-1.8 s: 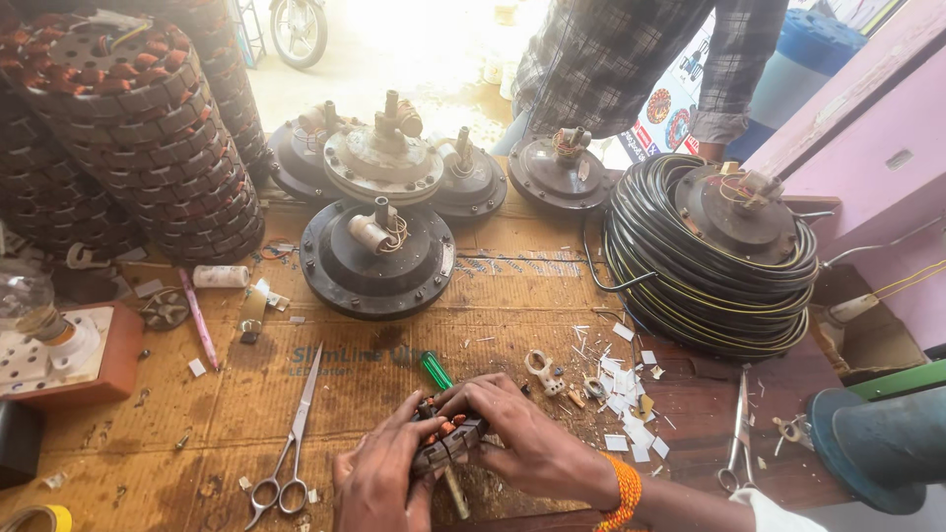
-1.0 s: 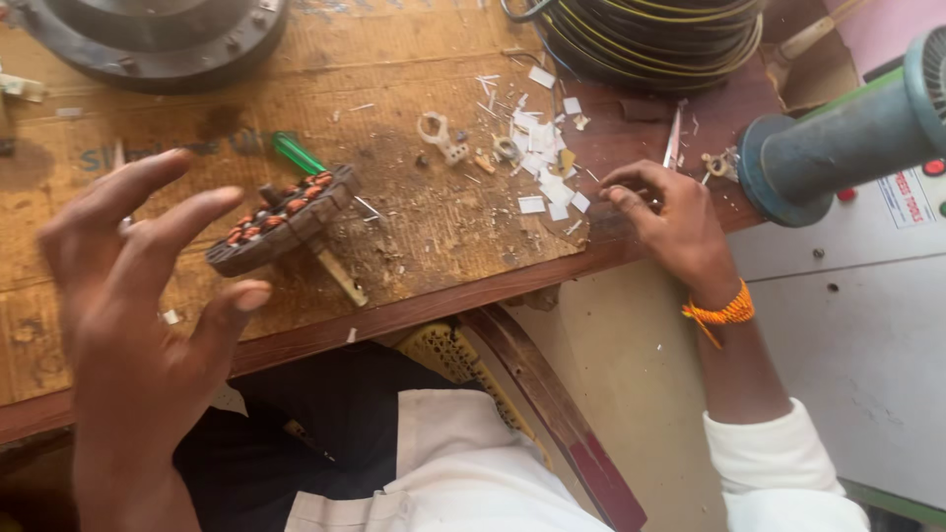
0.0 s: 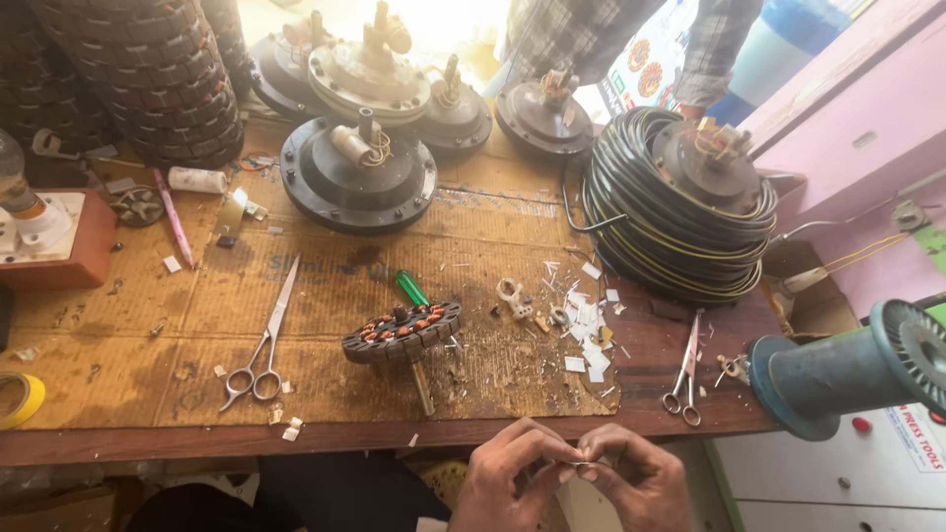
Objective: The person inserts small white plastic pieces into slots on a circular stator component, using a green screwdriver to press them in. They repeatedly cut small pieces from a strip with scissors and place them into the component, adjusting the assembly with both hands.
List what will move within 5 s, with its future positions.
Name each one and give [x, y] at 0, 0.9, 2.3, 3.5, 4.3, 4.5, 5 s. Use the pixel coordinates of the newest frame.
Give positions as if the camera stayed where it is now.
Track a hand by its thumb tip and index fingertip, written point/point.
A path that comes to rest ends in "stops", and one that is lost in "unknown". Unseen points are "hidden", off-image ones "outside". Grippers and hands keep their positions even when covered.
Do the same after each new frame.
steel scissors: [687, 372] [712, 364] [662, 458] [716, 394] stops
small white plastic piece: [581, 464] [588, 441] [633, 405] [581, 443] [514, 439] [515, 437] [501, 412]
left hand: [572, 473]/[578, 450] [577, 444]/[585, 435] [630, 398]/[628, 394] [570, 444]/[576, 431] [510, 443]/[506, 433] [511, 444]/[506, 435] [497, 426]/[493, 421]
right hand: [582, 467]/[586, 456] [705, 415]/[709, 408] outside/[593, 490] [629, 436]/[620, 405] [518, 443]/[526, 435] [521, 438]/[527, 434] [518, 434]/[513, 412]

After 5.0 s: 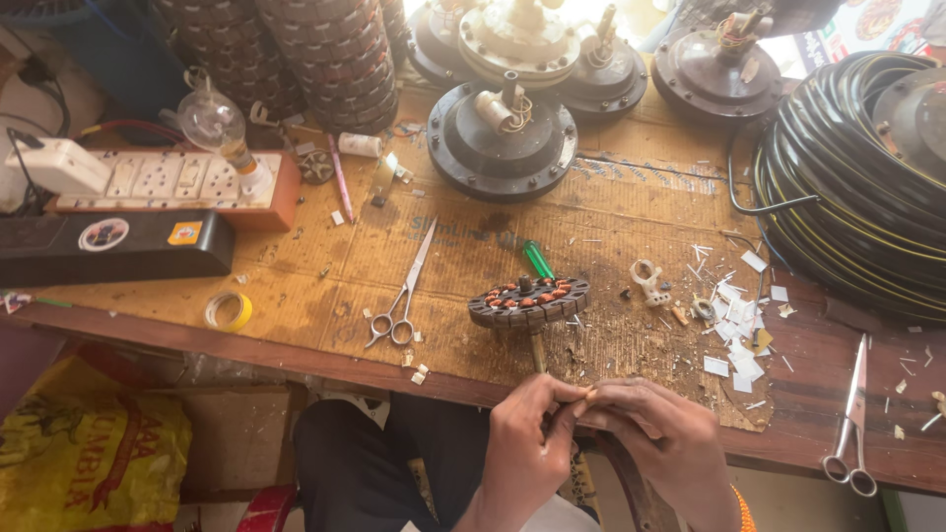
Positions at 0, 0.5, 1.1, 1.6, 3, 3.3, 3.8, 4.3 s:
small white plastic piece: [588, 392] [595, 391] [627, 420] [584, 414] [534, 430] [546, 458] [541, 465] [561, 405]
left hand: [582, 404]/[578, 398] [590, 406]/[584, 395] [618, 428]/[613, 410] [578, 417]/[574, 406] [536, 431]/[526, 423] [536, 481]/[536, 448] [546, 463]/[525, 459] [535, 464]/[534, 436]
right hand: [605, 417]/[601, 394] [605, 403]/[601, 382] [620, 431]/[629, 408] [592, 417]/[599, 403] [543, 440]/[548, 426] [554, 456]/[560, 452] [544, 467]/[546, 458] [571, 405]/[575, 401]

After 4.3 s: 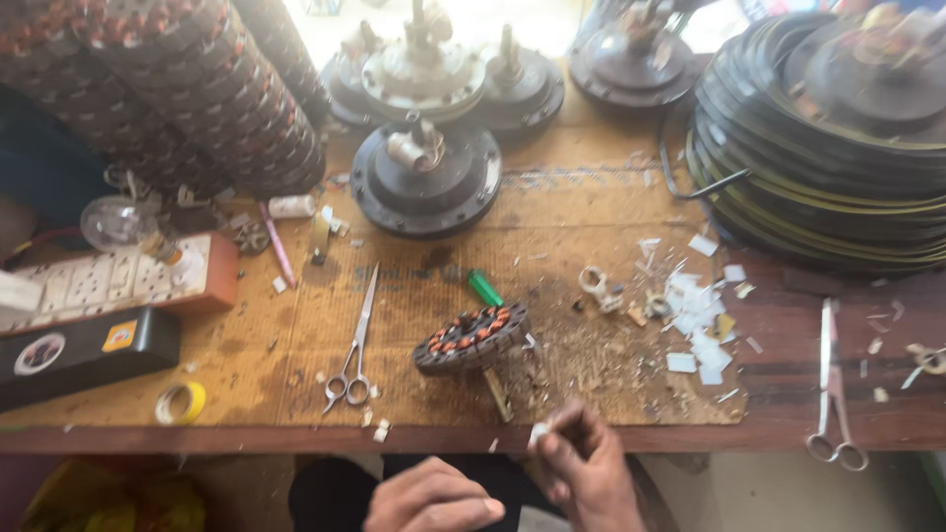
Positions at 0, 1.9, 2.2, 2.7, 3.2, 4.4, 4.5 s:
circular stator with copper coils and shaft: [471, 340] [486, 344] [479, 333] [470, 340] [468, 327] [481, 321] [484, 319]
small white plastic piece: [538, 434] hidden [580, 409] [507, 331] hidden [507, 325] [500, 326]
left hand: [497, 521]/[493, 489] [474, 363]/[472, 324] [484, 346]/[471, 316] [490, 346]/[478, 310] [470, 335]/[461, 294] [497, 341]/[491, 290] [486, 340]/[485, 290]
right hand: [547, 433]/[552, 427] [509, 504]/[508, 500] [591, 412]/[590, 398] [529, 330]/[527, 313] [507, 318]/[493, 314] [520, 320]/[510, 315] [515, 321]/[506, 315]

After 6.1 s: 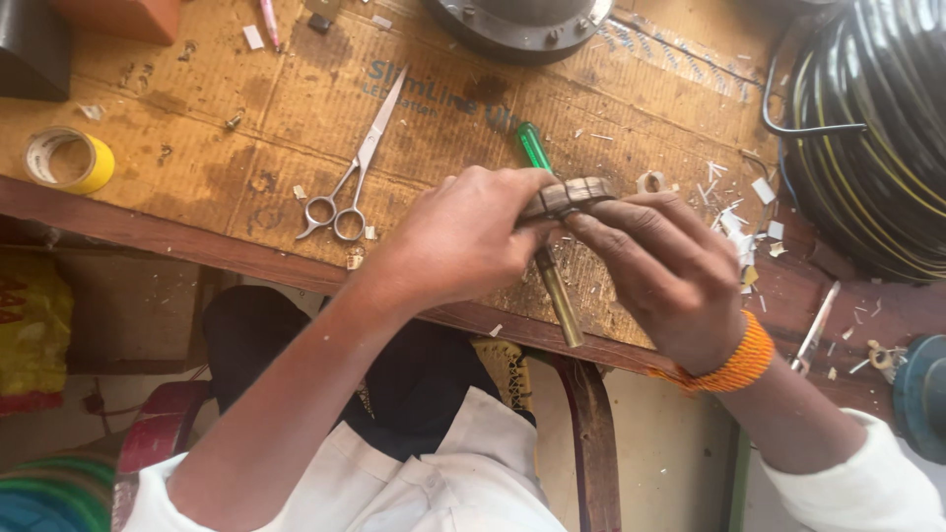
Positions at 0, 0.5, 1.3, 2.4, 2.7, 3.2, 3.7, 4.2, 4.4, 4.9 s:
circular stator with copper coils and shaft: [565, 199] [550, 211] [559, 259] [557, 230] [553, 225] [565, 225] stops
green-handled screwdriver: [535, 149] [535, 149] [535, 149] [535, 149] [535, 149] [535, 149] [648, 104] [703, 333] [699, 329] [681, 318]
left hand: [542, 228]/[541, 214] [542, 252]/[554, 214] [557, 291]/[557, 216] [565, 254]/[552, 221] [558, 249]/[548, 218] [565, 262]/[559, 225] [556, 266]/[566, 222] [558, 261]/[568, 224] [560, 266]/[567, 228] [557, 263]/[580, 226]
right hand: [599, 235]/[581, 210] [571, 235]/[572, 217] [563, 280]/[586, 223] [576, 262]/[595, 216] [599, 271]/[611, 195] [702, 182]/[680, 133] [633, 147]/[619, 111] [671, 327]/[712, 309] [649, 308]/[693, 306] [634, 306]/[668, 292]

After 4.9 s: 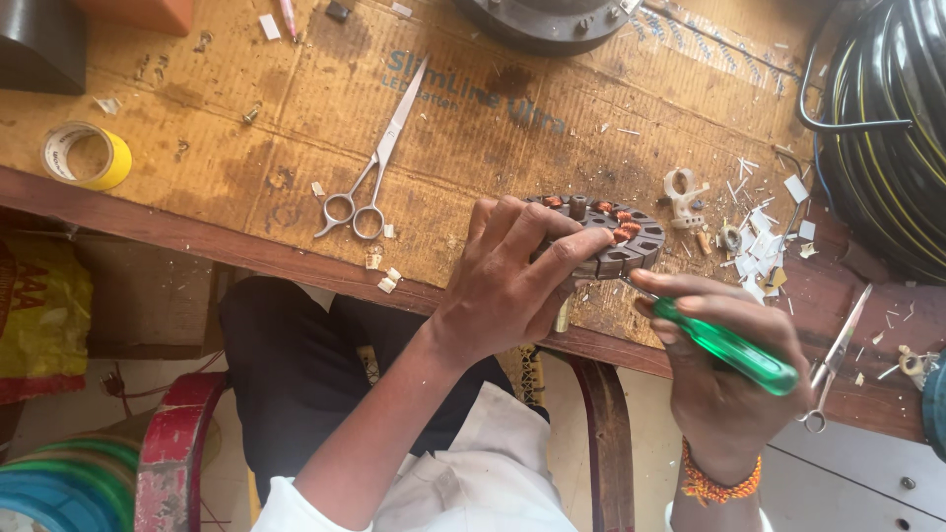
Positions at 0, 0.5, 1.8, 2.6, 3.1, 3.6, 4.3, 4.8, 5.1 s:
circular stator with copper coils and shaft: [594, 238] [601, 236] [590, 226] [644, 241] [623, 234] [605, 214] [595, 232] stops
green-handled screwdriver: [709, 337] [708, 338] [725, 283] [866, 391] [729, 304] [693, 325] [747, 282] [697, 303] [674, 318]
left hand: [578, 270]/[604, 235] [578, 263]/[595, 239] [602, 284]/[586, 239] [592, 267]/[617, 219] [588, 243]/[615, 196] [571, 232]/[613, 192] [554, 248]/[587, 198] [568, 233]/[633, 202] [570, 238]/[626, 198]
right hand: [658, 319]/[695, 307] [657, 314]/[685, 303] [686, 269]/[720, 236] [839, 386]/[866, 385] [695, 294]/[739, 281] [649, 292]/[661, 283] [707, 276]/[729, 261] [656, 279]/[674, 264] [641, 295]/[661, 294]

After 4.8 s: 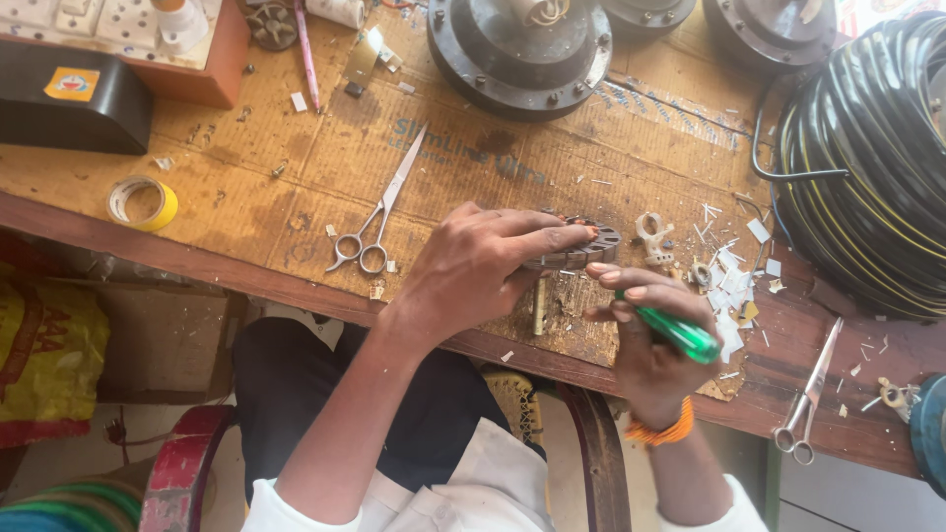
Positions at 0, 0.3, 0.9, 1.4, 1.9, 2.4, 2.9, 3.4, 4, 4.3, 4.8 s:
green-handled screwdriver: [665, 325] [644, 339] [565, 183] stops
steel scissors: [811, 393] [811, 393] [811, 393] [811, 393] [811, 393] [811, 393] [811, 393] [811, 393] [812, 393] [809, 414] outside
small white plastic piece: hidden hidden hidden hidden hidden hidden [757, 342] [684, 395] [685, 417] [681, 426] [713, 401]
left hand: [548, 262]/[597, 233] [550, 268]/[592, 231] [532, 278]/[548, 227] [529, 271]/[550, 232] [543, 255]/[564, 223] [569, 304]/[559, 211] [539, 344]/[538, 305] [684, 402]/[710, 373] [673, 409]/[684, 406] [666, 417]/[676, 411] [702, 394]/[717, 379]
right hand: [622, 298]/[635, 284] [609, 310]/[625, 309] [624, 238]/[618, 195] [581, 278]/[551, 204] [576, 270]/[556, 218] [787, 372]/[780, 358] [759, 340]/[765, 335] [703, 408]/[761, 355] [791, 443]/[817, 443] [808, 480]/[855, 447] [843, 465]/[857, 420]

